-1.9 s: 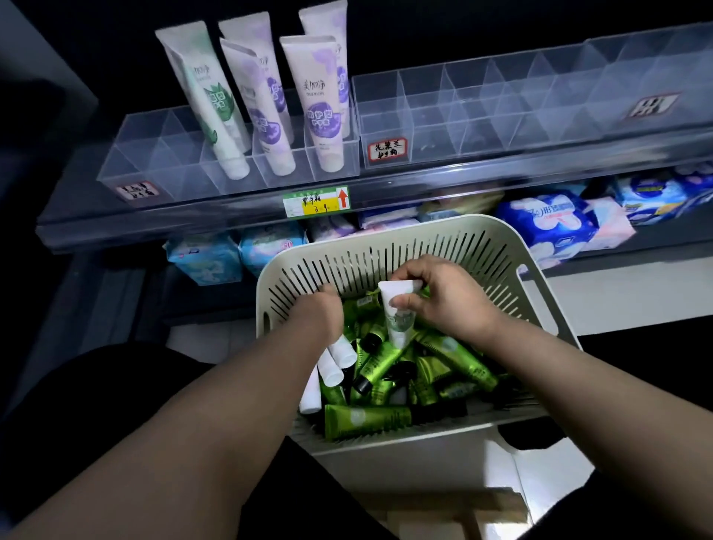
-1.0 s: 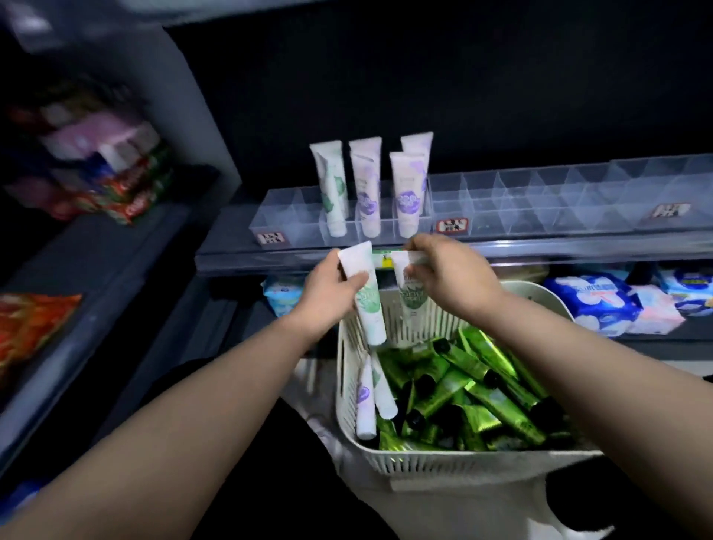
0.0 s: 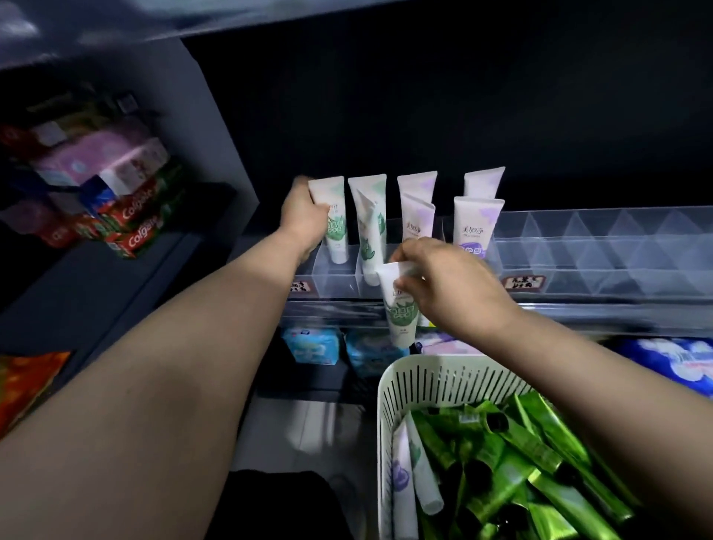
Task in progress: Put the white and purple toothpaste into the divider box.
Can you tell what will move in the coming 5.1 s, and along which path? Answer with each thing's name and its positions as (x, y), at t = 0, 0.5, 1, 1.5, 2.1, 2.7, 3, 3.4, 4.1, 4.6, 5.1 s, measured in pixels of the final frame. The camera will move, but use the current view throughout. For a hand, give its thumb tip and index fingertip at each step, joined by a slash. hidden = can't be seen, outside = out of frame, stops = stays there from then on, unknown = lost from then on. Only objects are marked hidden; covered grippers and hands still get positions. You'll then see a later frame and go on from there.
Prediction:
white tube with green leaf print: (400, 305) (364, 290) (312, 234) (321, 254) stops
white tube with purple print: (402, 479) (402, 479) (402, 479) (402, 479) (402, 479) (402, 479) (402, 479) (410, 517) (429, 472) (351, 391) (348, 408)
white tube with green leaf print: (421, 465) (421, 465) (421, 465) (421, 465) (421, 465) (421, 465) (421, 465) (421, 465) (421, 465) (421, 465) (434, 487)
left hand: (322, 208)/(320, 188) (292, 254)/(307, 235) (280, 312)/(291, 293) (291, 301)/(304, 282) (425, 377)/(438, 375) (413, 429)/(403, 422) (405, 453)/(407, 432) (394, 468)/(394, 455) (399, 436)/(401, 420) (332, 345)/(334, 352) (336, 354)/(341, 360)
right hand: (396, 276)/(390, 262) (363, 258)/(353, 240) (314, 204)/(309, 185) (321, 212)/(312, 188) (463, 378)/(454, 362) (522, 435)/(506, 419) (517, 431)/(503, 414) (526, 430)/(505, 410) (486, 435)/(463, 423) (416, 441)/(420, 421) (408, 465)/(422, 445)

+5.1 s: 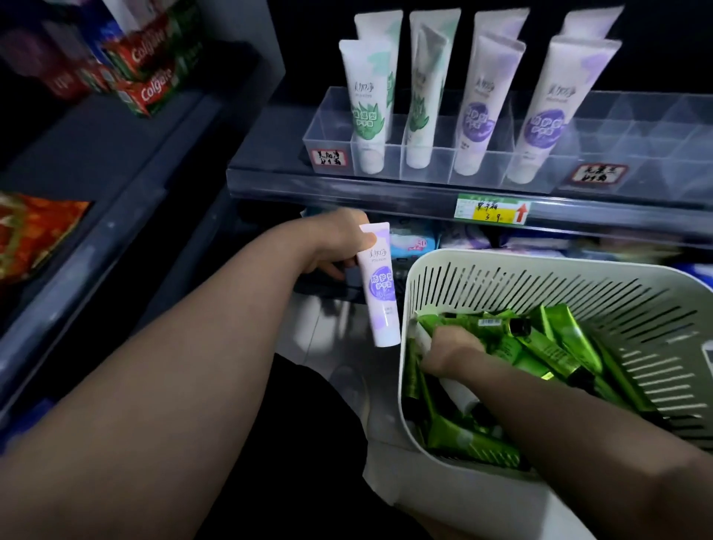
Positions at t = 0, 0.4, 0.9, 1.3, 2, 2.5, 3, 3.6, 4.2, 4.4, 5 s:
white tube with green leaf print: (384, 50) (384, 50) (384, 50) (384, 50) (384, 50) (384, 50) (384, 50) (384, 50) (384, 50) (384, 50) (377, 76)
white tube with purple print: (380, 284) (366, 262) (271, 51) (332, 54) (328, 39) (328, 39) (328, 39) (328, 39) (328, 39) (328, 39) (335, 46)
white tube with green leaf print: (446, 376) (446, 308) (402, 175) (406, 170) (393, 171) (314, 52) (315, 97) (321, 102) stops
left hand: (369, 235)/(373, 241) (354, 222)/(356, 225) (236, 21)/(244, 11) (306, 7)/outside (277, 80)/(289, 42) (255, 172)/(281, 149) (274, 173)/(294, 147) (276, 160)/(297, 135) (333, 155)/(358, 140) (390, 166)/(418, 157) (430, 189)/(467, 136)
right hand: (423, 355)/(438, 341) (433, 288)/(449, 267) (407, 139)/(400, 107) (412, 139)/(404, 114) (398, 139)/(393, 112) (325, 6)/outside (317, 57)/(316, 36) (352, 57)/(330, 15) (487, 172)/(454, 151) (523, 210)/(498, 179) (570, 208)/(563, 139)

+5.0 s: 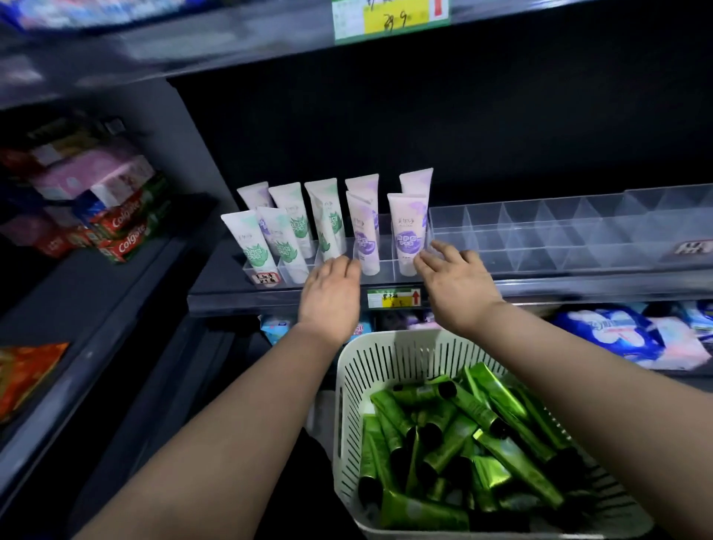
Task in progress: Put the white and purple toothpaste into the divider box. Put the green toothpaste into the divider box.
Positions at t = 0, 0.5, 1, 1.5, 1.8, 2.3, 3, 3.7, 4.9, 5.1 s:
white tube with green leaf print: (283, 245) (261, 246) (225, 250) (204, 252) stops
white tube with green leaf print: (293, 218) (273, 221) (236, 225) (216, 228) (223, 227) stops
white tube with purple print: (258, 206) (239, 207) (204, 209) (184, 209) (194, 220) stops
white tube with green leaf print: (252, 245) (231, 249) (194, 253) (172, 253) stops
clear plastic divider box: (336, 259) (319, 261) (285, 263) (265, 266) (258, 266) stops
clear plastic divider box: (540, 236) (540, 236) (540, 236) (540, 236) (540, 236) (531, 235) (455, 241) (441, 244) stops
green tube with black cap: hidden hidden hidden hidden hidden hidden hidden (506, 389) (479, 382) (480, 388)
left hand: (335, 295)/(356, 253) (305, 294)/(323, 263) (275, 306)/(282, 267) (262, 307)/(260, 268) (281, 302)/(280, 260) (457, 292)/(486, 243) (388, 298)/(424, 247) (389, 298)/(408, 248) (424, 371)/(419, 358) (416, 378)/(416, 369)
right hand: (434, 294)/(418, 249) (402, 297)/(384, 252) (361, 294)/(343, 263) (337, 294)/(320, 265) (377, 308)/(353, 265) (560, 296)/(550, 243) (501, 299)/(489, 249) (472, 292)/(476, 246) (462, 418)/(478, 389) (481, 408)/(494, 396)

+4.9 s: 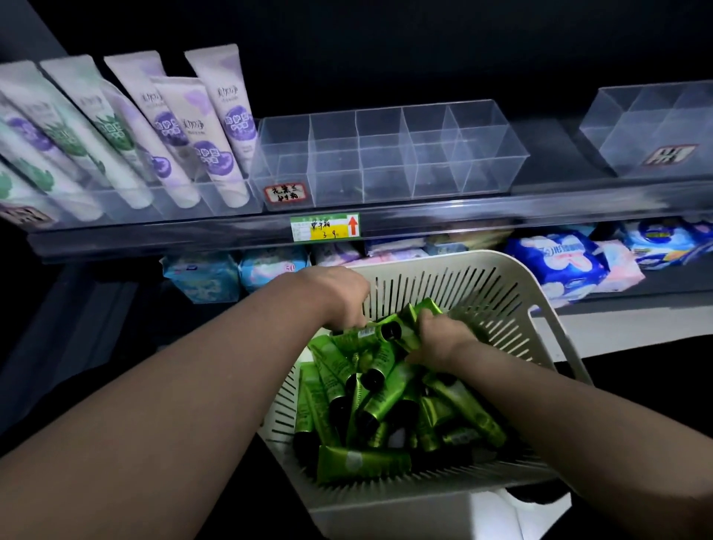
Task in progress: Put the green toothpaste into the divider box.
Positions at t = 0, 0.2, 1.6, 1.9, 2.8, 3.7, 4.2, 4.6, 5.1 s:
green tube with black cap: (362, 337) (364, 339) (422, 249) (456, 55) (467, 82) (488, 54) stops
green tube with black cap: (426, 320) (427, 328) (594, 213) (615, 7) (520, 72) (529, 57) stops
green tube with black cap: hidden hidden hidden hidden hidden (424, 354) (399, 340) (379, 341) (378, 305)
left hand: (364, 314)/(359, 298) (354, 322)/(355, 311) (423, 239)/(427, 227) (448, 54)/(450, 34) (467, 78)/(464, 68) (431, 222)/(437, 217) (395, 354)/(378, 337) (365, 373)/(353, 359) (386, 335)/(383, 307)
right hand: (407, 359)/(424, 327) (427, 347)/(441, 333) (552, 179)/(572, 170) (590, 15)/outside (511, 77)/(518, 65) (508, 210)/(492, 191) (445, 336)/(434, 331) (411, 358)/(419, 339) (420, 332)/(413, 310)

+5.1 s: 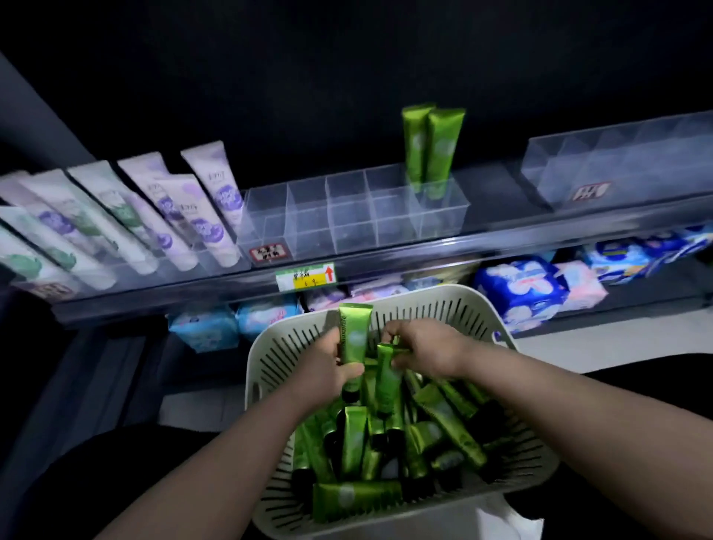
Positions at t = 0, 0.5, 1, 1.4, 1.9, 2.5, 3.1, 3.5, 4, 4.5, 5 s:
green tube with black cap: (353, 343) (406, 192) (426, 121) (428, 161) (422, 167) stops
green tube with black cap: (388, 379) (482, 175) (465, 171) (453, 176) stops
green tube with black cap: hidden hidden hidden hidden hidden hidden hidden hidden (410, 390) (390, 378) (363, 270)
green tube with black cap: hidden hidden hidden hidden hidden (465, 435) (451, 428) (444, 401) (472, 345) (465, 357) (462, 296)
left hand: (365, 369)/(362, 343) (404, 195)/(398, 180) (406, 121)/(411, 110) (423, 154)/(424, 145) (405, 162)/(403, 145) (351, 297)/(363, 289) (361, 366)/(366, 360) (364, 362)/(380, 349) (408, 368)/(399, 366) (381, 375)/(379, 356) (350, 253)/(349, 248)
right hand: (392, 364)/(386, 345) (496, 142)/(492, 115) (474, 142)/(466, 121) (469, 150)/(461, 124) (473, 147)/(467, 118) (434, 264)/(407, 247) (428, 398)/(404, 374) (432, 372)/(423, 355) (459, 320)/(439, 309) (445, 322)/(431, 306) (440, 243)/(432, 223)

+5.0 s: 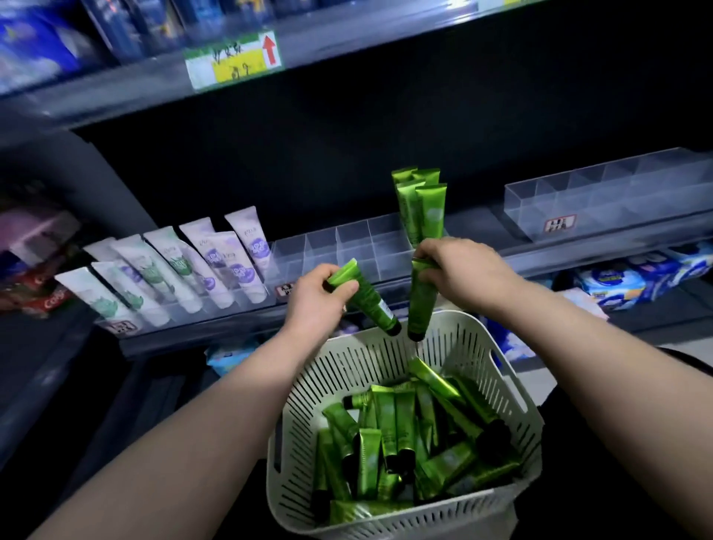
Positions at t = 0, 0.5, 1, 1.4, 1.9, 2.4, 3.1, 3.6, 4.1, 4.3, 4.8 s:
green tube with black cap: (365, 297) (369, 227) (361, 257) (355, 192) (376, 208) (371, 204) stops
green tube with black cap: (422, 299) (433, 276) (432, 278) (425, 263) (432, 264) (415, 261) (370, 191) (380, 213) stops
left hand: (352, 282)/(351, 278) (345, 212)/(348, 202) (346, 238)/(333, 215) (341, 178)/(342, 161) (360, 182)/(374, 178) (350, 209)/(363, 196) (335, 253)/(352, 243) (346, 254)/(364, 235) (360, 298)/(376, 288) (349, 362)/(362, 361) (350, 390)/(355, 387)
right hand: (422, 270)/(416, 254) (426, 246)/(417, 237) (426, 248)/(415, 238) (423, 236)/(410, 225) (428, 240)/(414, 231) (411, 235)/(399, 223) (376, 163)/(364, 154) (387, 187)/(371, 174) (410, 275)/(393, 260) (418, 334)/(402, 324) (442, 396)/(443, 387)

